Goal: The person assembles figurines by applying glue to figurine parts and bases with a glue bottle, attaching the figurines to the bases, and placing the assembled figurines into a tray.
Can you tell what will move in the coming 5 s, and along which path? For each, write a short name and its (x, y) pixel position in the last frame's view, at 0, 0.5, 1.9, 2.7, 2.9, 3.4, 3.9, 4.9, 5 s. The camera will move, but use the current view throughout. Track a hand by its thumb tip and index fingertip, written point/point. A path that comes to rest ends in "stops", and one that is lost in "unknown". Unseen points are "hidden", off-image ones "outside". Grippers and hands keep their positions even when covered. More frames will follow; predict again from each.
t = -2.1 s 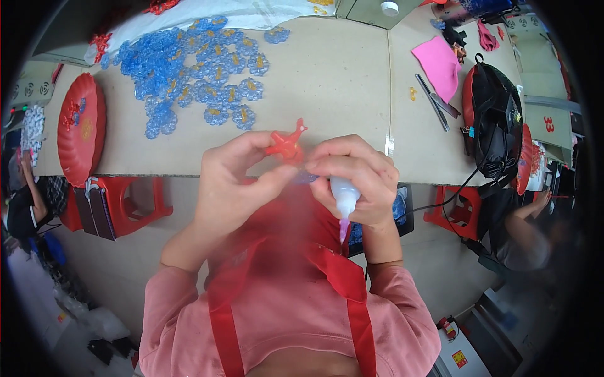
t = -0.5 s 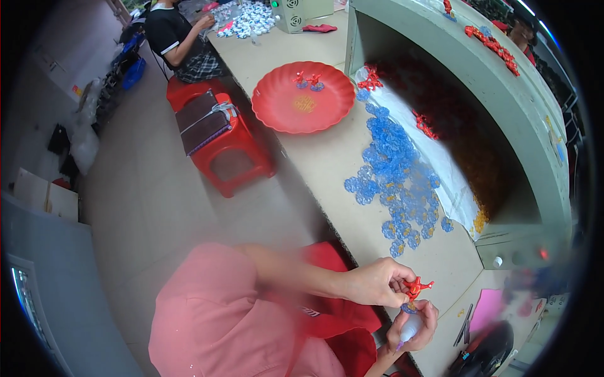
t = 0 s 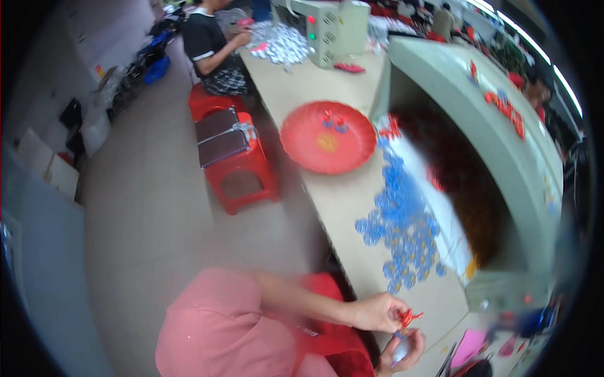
red figurine: (408, 319) (394, 285) (400, 293) (410, 311) (410, 313) (398, 304) (410, 300) (412, 304) (413, 299)
translucent blue base: (401, 334) (394, 305) (399, 312) (406, 328) (406, 330) (398, 320) (409, 316) stops
white glue bottle with purple nozzle: (401, 351) (399, 320) (400, 328) (407, 343) (408, 345) (403, 336) (412, 333) (411, 337) (413, 333)
left hand: (399, 329)/(407, 323) (385, 299)/(394, 291) (391, 306)/(399, 299) (404, 321)/(404, 319) (404, 323)/(406, 320) (393, 315)/(398, 310) (404, 310)/(411, 303) stops
right hand: (397, 335)/(420, 331) (390, 307)/(411, 298) (392, 313)/(417, 306) (397, 329)/(424, 322) (397, 332)/(423, 324) (394, 322)/(417, 312) (404, 318)/(428, 308) stops

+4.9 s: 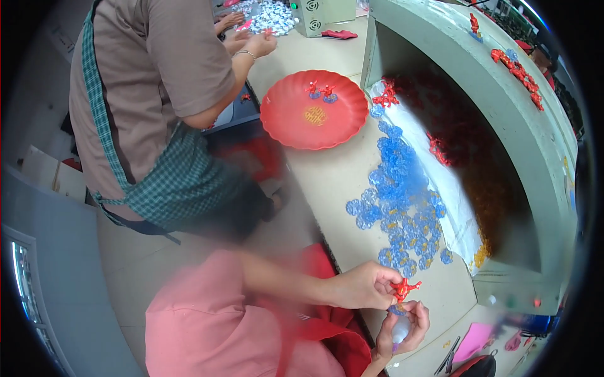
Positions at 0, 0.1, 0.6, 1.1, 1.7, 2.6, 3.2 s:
red figurine: (404, 289) (406, 283) (415, 282) (413, 295) (403, 295) (404, 281) (354, 112)
translucent blue base: (397, 310) (400, 306) (412, 301) (407, 316) (396, 315) (399, 305) (362, 124)
white glue bottle with purple nozzle: (400, 331) (403, 325) (406, 329) (409, 332) (397, 338) (400, 324) (407, 309)
left hand: (392, 302)/(406, 294) (394, 298)/(407, 289) (404, 294)/(415, 286) (401, 308)/(411, 299) (389, 303)/(405, 293) (395, 293)/(403, 285) (356, 127)/(357, 118)
right hand: (393, 311)/(421, 303) (395, 308)/(423, 299) (407, 311)/(435, 294) (402, 320)/(430, 310) (393, 314)/(418, 311) (394, 305)/(422, 300) (402, 291)/(421, 282)

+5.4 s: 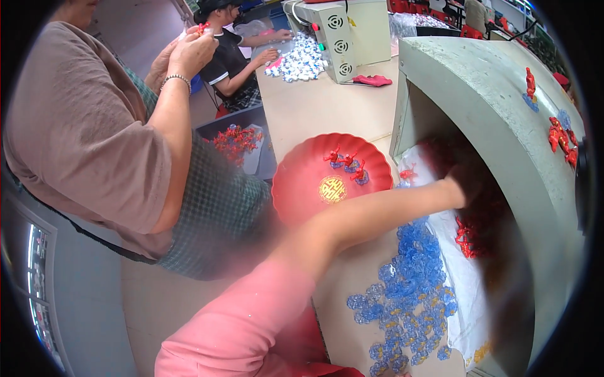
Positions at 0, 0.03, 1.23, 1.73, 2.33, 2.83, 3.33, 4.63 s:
red figurine: hidden hidden hidden (399, 368) outside outside outside (421, 362)
left hand: (474, 189)/(482, 172) (478, 194)/(486, 176) (474, 207)/(477, 205) (395, 369)/(408, 364) outside outside outside (415, 363)/(430, 348)
right hand: outside/(403, 375) outside/(403, 376) (398, 376)/(404, 374) outside/(407, 374) outside outside outside outside

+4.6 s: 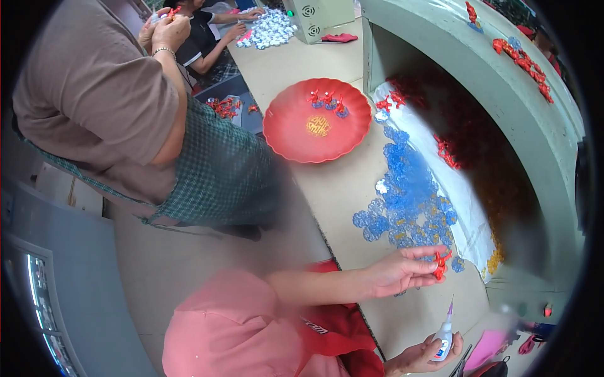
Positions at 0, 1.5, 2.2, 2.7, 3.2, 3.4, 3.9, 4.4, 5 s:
white glue bottle with purple nozzle: (443, 342) (403, 334) (406, 334) (405, 332) (405, 335) (404, 335) (404, 339) (402, 336) (434, 331)
red figurine: (441, 266) (422, 253) (422, 258) (422, 261) (419, 258) (418, 258) (416, 259) (415, 261) (426, 258)
left hand: (436, 263)/(444, 253) (415, 253)/(427, 245) unknown
right hand: (435, 339)/(462, 338) (394, 321)/(419, 317) (396, 320)/(422, 316) (396, 318)/(421, 314) (396, 319)/(422, 316) (395, 320)/(421, 317) (394, 323)/(421, 320) (397, 324)/(420, 319) (431, 329)/(447, 319)

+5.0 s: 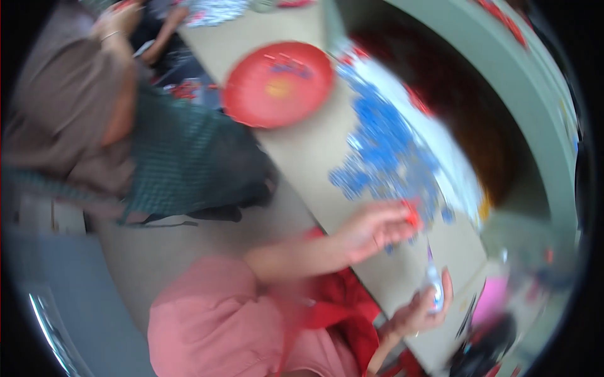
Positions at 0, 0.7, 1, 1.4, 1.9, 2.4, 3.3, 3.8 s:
white glue bottle with purple nozzle: (434, 287) (422, 281) (398, 258) (417, 275) (414, 323) (418, 328) (405, 332) (404, 329)
red figurine: (411, 214) (402, 200) (376, 185) (382, 213) (409, 269) (413, 282) stops
translucent blue base: (388, 241) (388, 241) (388, 241) (401, 255) (398, 295) (408, 301) stops
left hand: (401, 208)/(412, 205) (394, 201)/(401, 199) (366, 184)/(378, 183) (370, 209)/(385, 207) (403, 265)/(414, 258) (407, 284)/(417, 270) (401, 283)/(412, 271) (403, 283)/(410, 273)
right hand: (431, 286)/(445, 273) (411, 275)/(423, 267) (386, 251)/(403, 246) (399, 261)/(408, 249) (399, 300)/(407, 299) (403, 307)/(415, 305) (403, 303)/(417, 303) (403, 301)/(417, 304)

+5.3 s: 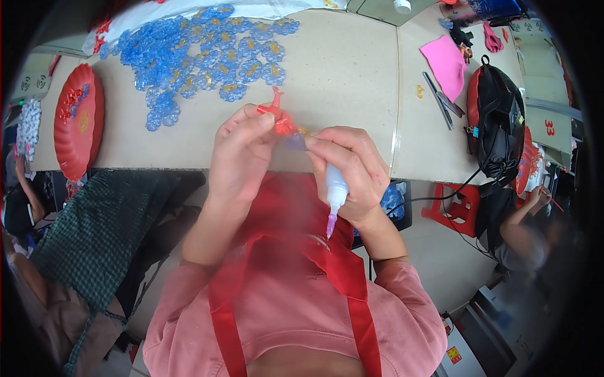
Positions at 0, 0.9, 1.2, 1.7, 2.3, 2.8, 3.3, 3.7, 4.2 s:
white glue bottle with purple nozzle: (336, 186) (328, 203) (324, 201) (334, 195) (341, 197) (340, 193) (340, 167) (328, 170) (331, 172)
red figurine: (278, 118) (274, 133) (268, 134) (281, 129) (289, 127) (289, 123) (282, 114) (273, 114) (271, 116)
translucent blue base: (297, 140) (291, 154) (291, 151) (306, 151) (314, 152) (313, 148) (296, 142) (290, 140) (292, 145)
left hand: (260, 117)/(273, 114) (265, 145)/(269, 130) (262, 141)/(261, 134) (269, 137)/(276, 130) (279, 138)/(282, 120) (282, 136)/(283, 118) (274, 127)/(279, 112) (271, 128)/(272, 110) (276, 140)/(269, 109)
right hand: (311, 150)/(316, 141) (308, 162)/(313, 157) (298, 164)/(301, 161) (304, 158)/(308, 157) (307, 158)/(321, 160) (310, 156)/(320, 153) (308, 144)/(315, 133) (306, 144)/(306, 131) (301, 149)/(306, 137)

